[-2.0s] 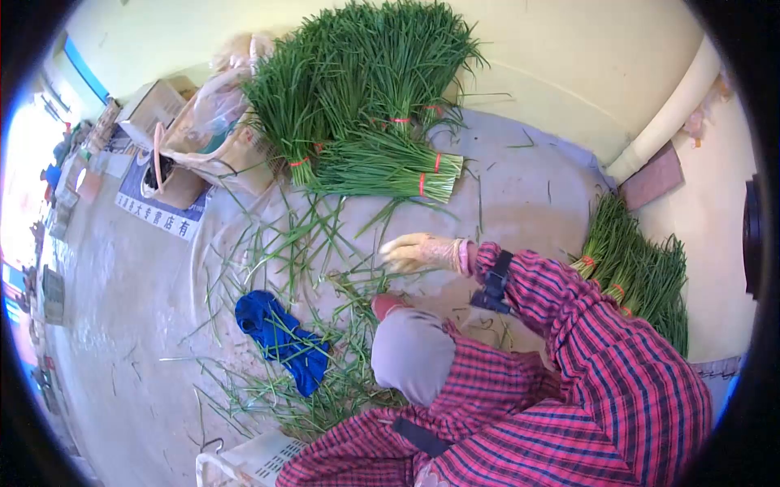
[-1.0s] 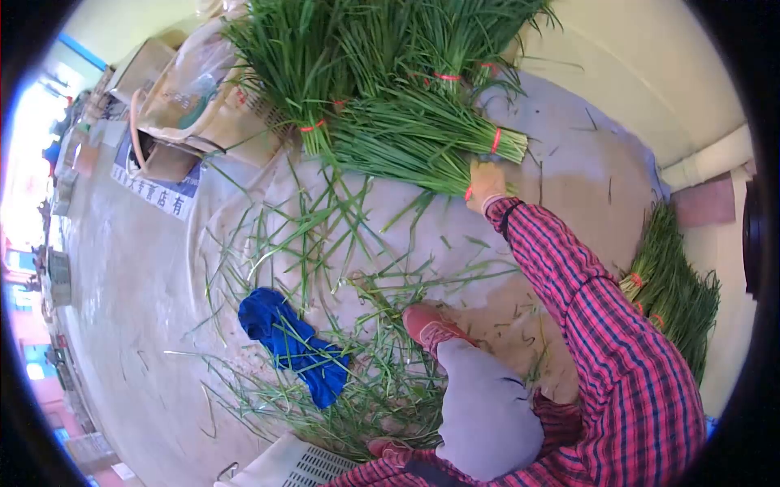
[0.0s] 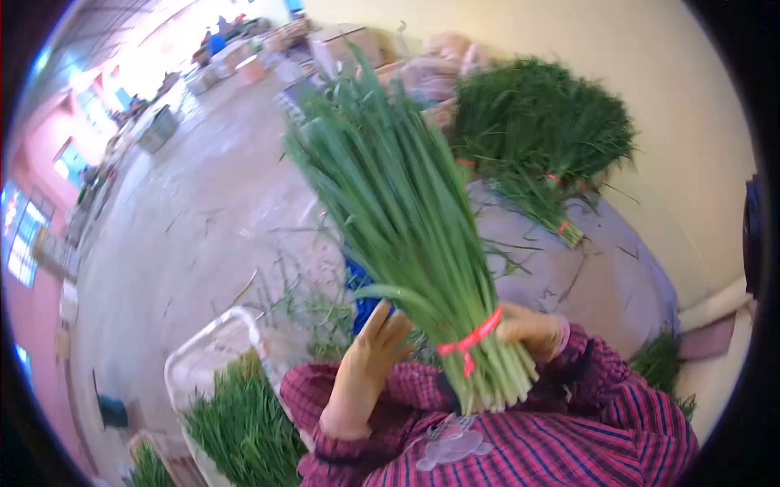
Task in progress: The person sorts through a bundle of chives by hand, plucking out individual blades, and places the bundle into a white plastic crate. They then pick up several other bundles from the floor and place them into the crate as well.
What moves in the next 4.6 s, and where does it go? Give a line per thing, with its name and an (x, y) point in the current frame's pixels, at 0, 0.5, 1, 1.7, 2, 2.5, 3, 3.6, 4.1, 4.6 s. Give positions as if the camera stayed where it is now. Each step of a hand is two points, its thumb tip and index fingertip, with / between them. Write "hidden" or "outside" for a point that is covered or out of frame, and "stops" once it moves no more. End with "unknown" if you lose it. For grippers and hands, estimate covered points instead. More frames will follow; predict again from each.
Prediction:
chive bundle with red band: (414, 237) (340, 302) (359, 300) (367, 300) (358, 300) (351, 311) (365, 293) (348, 288) (366, 285) (354, 285)
left hand: (358, 333)/(377, 317) (336, 348)/(331, 331) (348, 339)/(342, 327) (356, 337)/(348, 327) (355, 339)/(346, 326) (330, 345)/(329, 331) (334, 334)/(324, 313) (365, 319)/(350, 305) (351, 328)/(342, 315) (341, 313)/(335, 298)
right hand: (493, 335)/(456, 321) (369, 329)/(373, 301) (400, 316)/(394, 296) (399, 306)/(407, 282) (382, 314)/(406, 264) (420, 298)/(420, 279) (399, 326)/(393, 302) (390, 325)/(386, 281) (408, 299)/(401, 286) (392, 323)/(383, 308)

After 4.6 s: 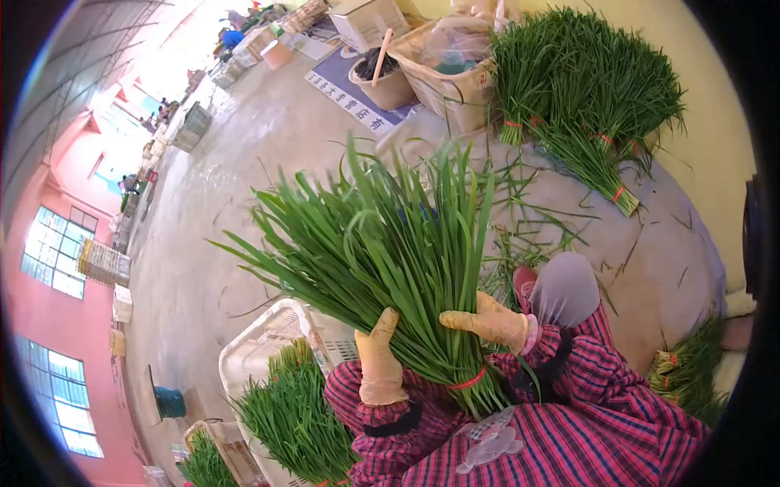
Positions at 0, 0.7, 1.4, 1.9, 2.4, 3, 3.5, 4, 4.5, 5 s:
chive bundle with red band: (402, 274) (404, 285) (373, 289) (418, 276) (425, 265) (420, 266) (419, 287) (507, 285) (629, 269) (705, 326)
left hand: (388, 310)/(382, 292) (372, 307)/(375, 291) (343, 301)/(353, 287) (405, 323)/(407, 304) (427, 306)/(416, 294) (412, 303)/(395, 291) (384, 293)/(396, 285) (514, 323)/(519, 281) (442, 233)/(435, 228) (452, 243)/(436, 234)
right hand: (443, 318)/(433, 300) (451, 293)/(435, 284) (431, 351)/(438, 283) (455, 296)/(431, 301) (454, 288)/(453, 272) (448, 294)/(445, 282) (458, 338)/(455, 328) (549, 300)/(518, 304) (698, 327)/(681, 323) (713, 337)/(707, 330)

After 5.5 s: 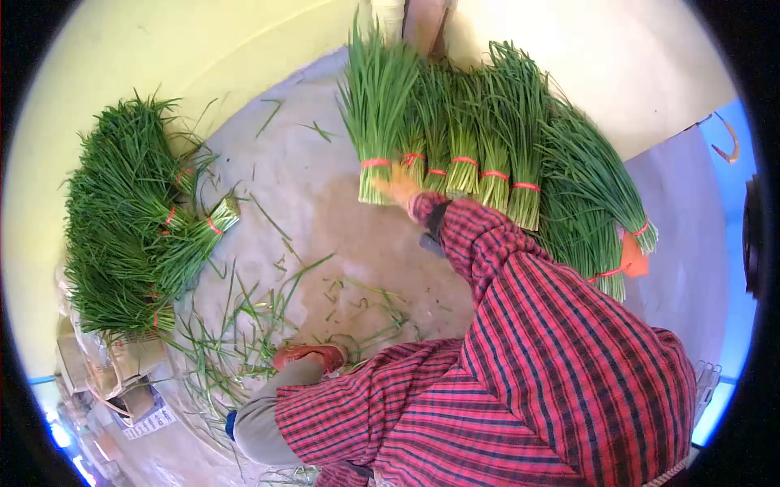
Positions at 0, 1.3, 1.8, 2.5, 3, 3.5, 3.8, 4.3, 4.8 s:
chive bundle with red band: (378, 122) (367, 135) stops
chive bundle with red band: (193, 250) (193, 250) (191, 263) (166, 455) outside (241, 486) (248, 480) (237, 472) (247, 486)
left hand: (229, 485)/(228, 477) (213, 349)/(228, 359) (184, 315)/(199, 330) outside outside outside outside outside outside
right hand: (370, 183)/(375, 170) (223, 236)/(205, 207) (219, 272)/(223, 260) outside/(224, 483) outside outside outside/(229, 469) outside/(250, 482) outside

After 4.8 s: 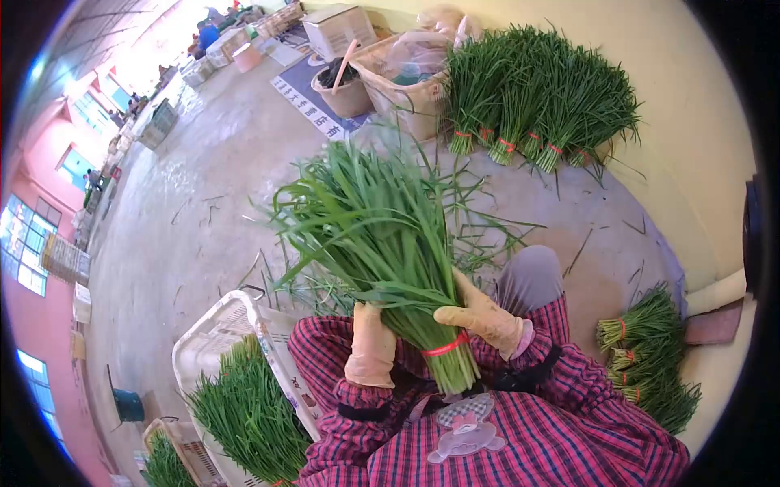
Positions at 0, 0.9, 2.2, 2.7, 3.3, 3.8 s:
chive bundle with red band: (390, 256) (411, 242) (393, 249) (397, 242) (405, 251) (397, 286)
left hand: (393, 293)/(389, 274) (403, 292)/(394, 279) (408, 293)/(396, 279) (412, 291)/(400, 282) (414, 289)/(401, 277) (353, 262)/(383, 255)
right hand: (434, 312)/(427, 269) (446, 259)/(448, 244) (434, 240)/(435, 227) (455, 230)/(460, 227) (480, 200)/(479, 197) (449, 310)/(411, 316)

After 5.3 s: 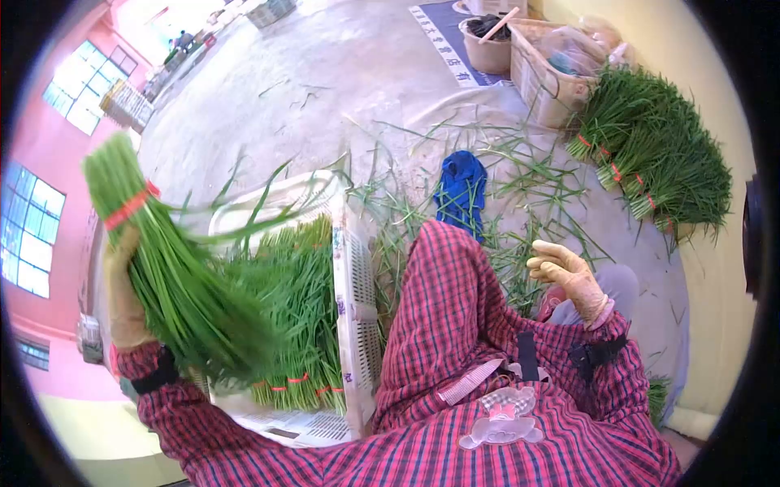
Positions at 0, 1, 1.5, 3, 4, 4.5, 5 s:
chive bundle with red band: (177, 274) (269, 328) (303, 263) hidden hidden hidden hidden
chive bundle with red band: (603, 116) (603, 116) (603, 116) (603, 116) (604, 105) (596, 117) (522, 168)
chive bundle with red band: (636, 144) (636, 144) (636, 144) (636, 144) (640, 160) (630, 149) (563, 149)
left hand: (137, 216)/(153, 200) (271, 297)/(255, 270) (347, 234)/(324, 227) unknown
right hand: (546, 266)/(537, 245) (513, 266)/(505, 253) (518, 271)/(514, 262) unknown

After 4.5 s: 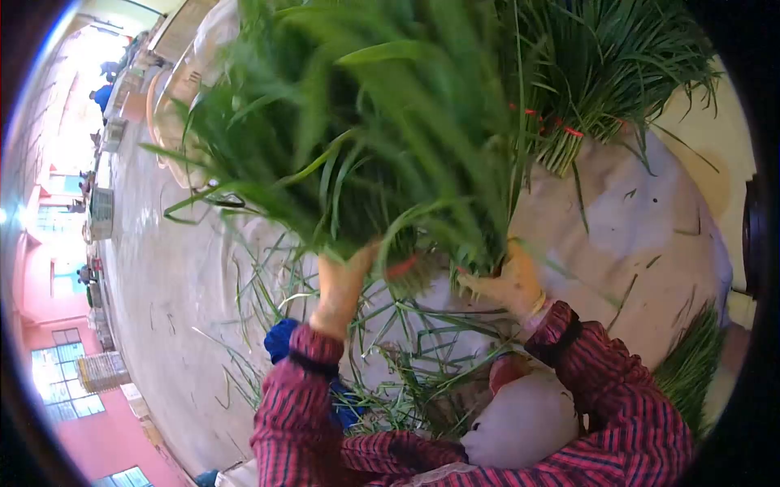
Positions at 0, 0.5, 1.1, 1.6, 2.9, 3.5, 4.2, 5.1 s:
chive bundle with red band: (311, 164) (306, 373) (333, 341) (348, 367) (341, 366) (358, 372) (363, 376) (363, 381)
chive bundle with red band: (445, 152) (306, 347) (347, 313) (387, 366) (364, 353) hidden hidden hidden
chive bundle with red band: (409, 84) (409, 84) (403, 49) (336, 300) hidden (401, 281) (413, 320) (403, 308)
chive bundle with red band: (591, 79) (591, 79) (591, 79) (591, 79) (321, 282) (353, 314) (346, 324) (349, 321)
chive bundle with red band: hidden (529, 55) (529, 55) (529, 55) (529, 55) (529, 55) (403, 266) (420, 260)
chive bundle with red band: hidden (473, 49) (473, 49) (473, 49) (473, 49) (473, 49) (473, 49) (486, 67)
left hand: (376, 244)/(371, 228) (340, 397)/(346, 391) (356, 367)/(358, 363) (355, 367)/(362, 365) (357, 365)/(361, 361) (356, 367)/(361, 365) (356, 370)/(359, 361) (360, 376)/(361, 366)
right hand: (463, 285)/(478, 231) (380, 402)/(362, 362) (400, 128)/(431, 103) (419, 367)/(427, 335) (430, 378)/(433, 329) (510, 132)/(539, 111) (461, 341)/(465, 292) (469, 122)/(486, 98)

